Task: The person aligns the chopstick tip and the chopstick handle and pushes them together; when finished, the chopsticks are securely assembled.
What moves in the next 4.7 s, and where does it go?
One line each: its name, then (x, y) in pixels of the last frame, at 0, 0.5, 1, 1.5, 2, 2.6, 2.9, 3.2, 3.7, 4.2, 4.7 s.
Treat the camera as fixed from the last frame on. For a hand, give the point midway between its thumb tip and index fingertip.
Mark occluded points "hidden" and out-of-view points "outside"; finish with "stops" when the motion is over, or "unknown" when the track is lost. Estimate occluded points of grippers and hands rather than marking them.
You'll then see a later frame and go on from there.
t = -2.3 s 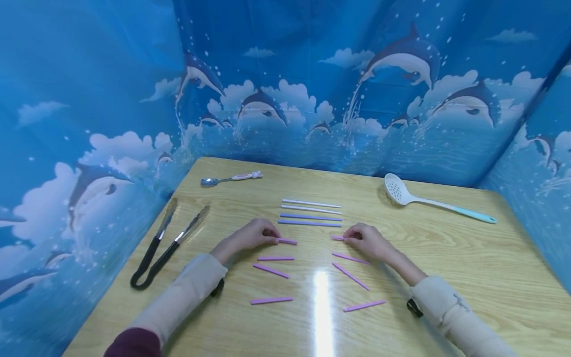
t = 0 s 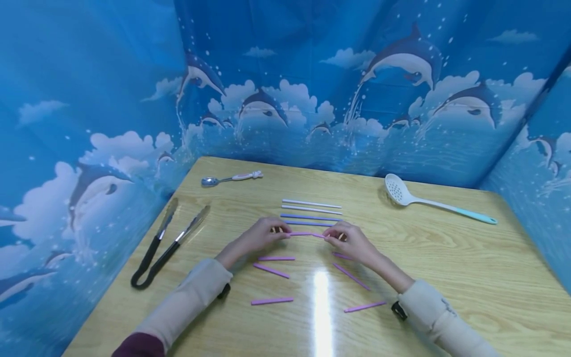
left hand: (290, 236) (291, 236) (293, 235) (292, 234) (292, 232) (284, 228) (285, 230) (285, 231) (285, 231) (282, 227) (280, 238)
right hand: (324, 239) (323, 239) (322, 236) (321, 236) (324, 234) (332, 232) (331, 235) (330, 236) (330, 236) (336, 233) (342, 239)

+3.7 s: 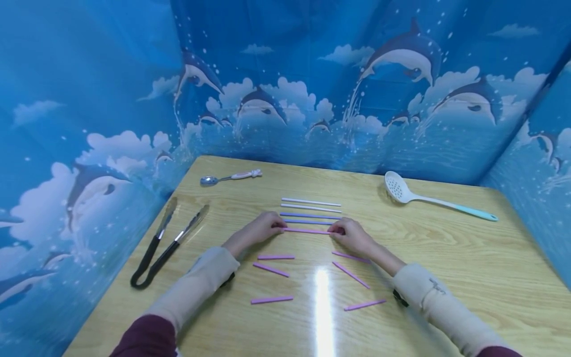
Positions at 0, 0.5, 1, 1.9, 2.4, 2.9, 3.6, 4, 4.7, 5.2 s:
pink chopstick handle: (276, 258) (276, 258) (276, 258) (279, 257) (280, 255) (287, 251) (293, 247) (294, 244) (296, 241) (295, 233)
pink chopstick tip: (350, 257) (350, 257) (350, 257) (345, 256) (345, 255) (331, 254) (323, 251) (322, 247) (322, 243) (322, 237)
left hand: (285, 230) (282, 225) (280, 236) (279, 260) (281, 258) (288, 252) (294, 248) (295, 245) (296, 242) (295, 234)
right hand: (329, 235) (335, 231) (342, 238) (343, 257) (341, 256) (327, 255) (320, 252) (320, 248) (319, 244) (323, 239)

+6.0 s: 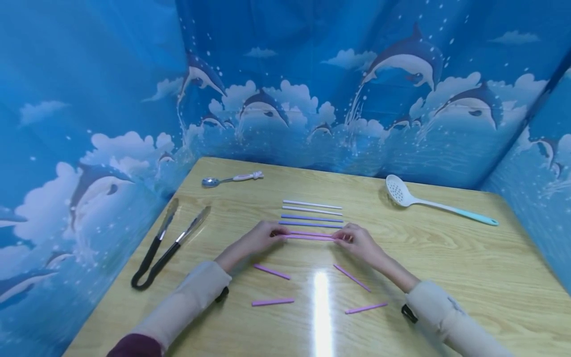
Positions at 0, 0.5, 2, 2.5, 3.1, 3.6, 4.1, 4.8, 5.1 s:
pink chopstick handle: (272, 272) (272, 272) (272, 272) (272, 272) (275, 274) (289, 268) (295, 265) (297, 259) (297, 257)
pink chopstick tip: (352, 278) (352, 278) (352, 278) (352, 278) (349, 276) (340, 274) (330, 274) (330, 263) (330, 258)
left hand: (288, 238) (287, 239) (275, 256) (277, 272) (273, 277) (287, 269) (292, 267) (293, 261) (295, 257)
right hand: (334, 241) (330, 243) (343, 257) (344, 272) (344, 277) (337, 276) (326, 277) (328, 265) (328, 261)

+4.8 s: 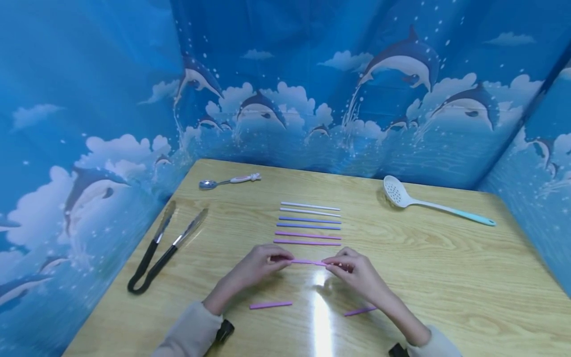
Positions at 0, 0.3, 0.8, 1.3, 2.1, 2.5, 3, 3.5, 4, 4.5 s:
left hand: (291, 263) (293, 259) (295, 262) (294, 264) (289, 256) (287, 253) (286, 253) (286, 253) (289, 257) (283, 282)
right hand: (325, 267) (326, 263) (326, 265) (324, 268) (330, 262) (327, 258) (326, 259) (326, 258) (332, 261) (343, 292)

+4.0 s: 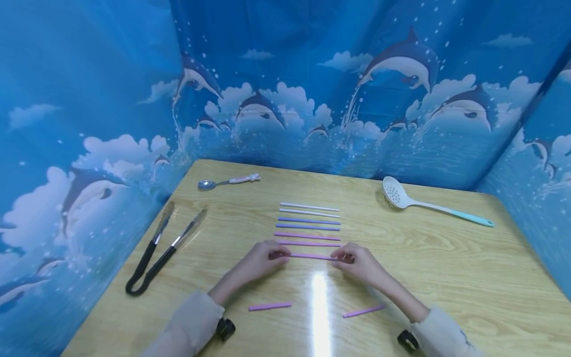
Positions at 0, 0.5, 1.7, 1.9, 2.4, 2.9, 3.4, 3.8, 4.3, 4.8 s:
pink chopstick handle: (269, 306) (269, 306) (285, 285) (288, 281) (293, 280) (292, 276) (295, 278) (296, 275) (291, 264) (290, 264)
pink chopstick tip: (363, 311) (363, 311) (341, 292) (331, 285) (327, 281) (327, 277) (329, 278) (331, 278) (327, 267) (325, 268)
left hand: (289, 258) (282, 283) (289, 288) (292, 284) (293, 282) (295, 279) (299, 280) (300, 279) (285, 265) (284, 264)
right hand: (331, 262) (342, 294) (336, 296) (326, 289) (320, 284) (320, 280) (324, 282) (326, 281) (331, 270) (326, 269)

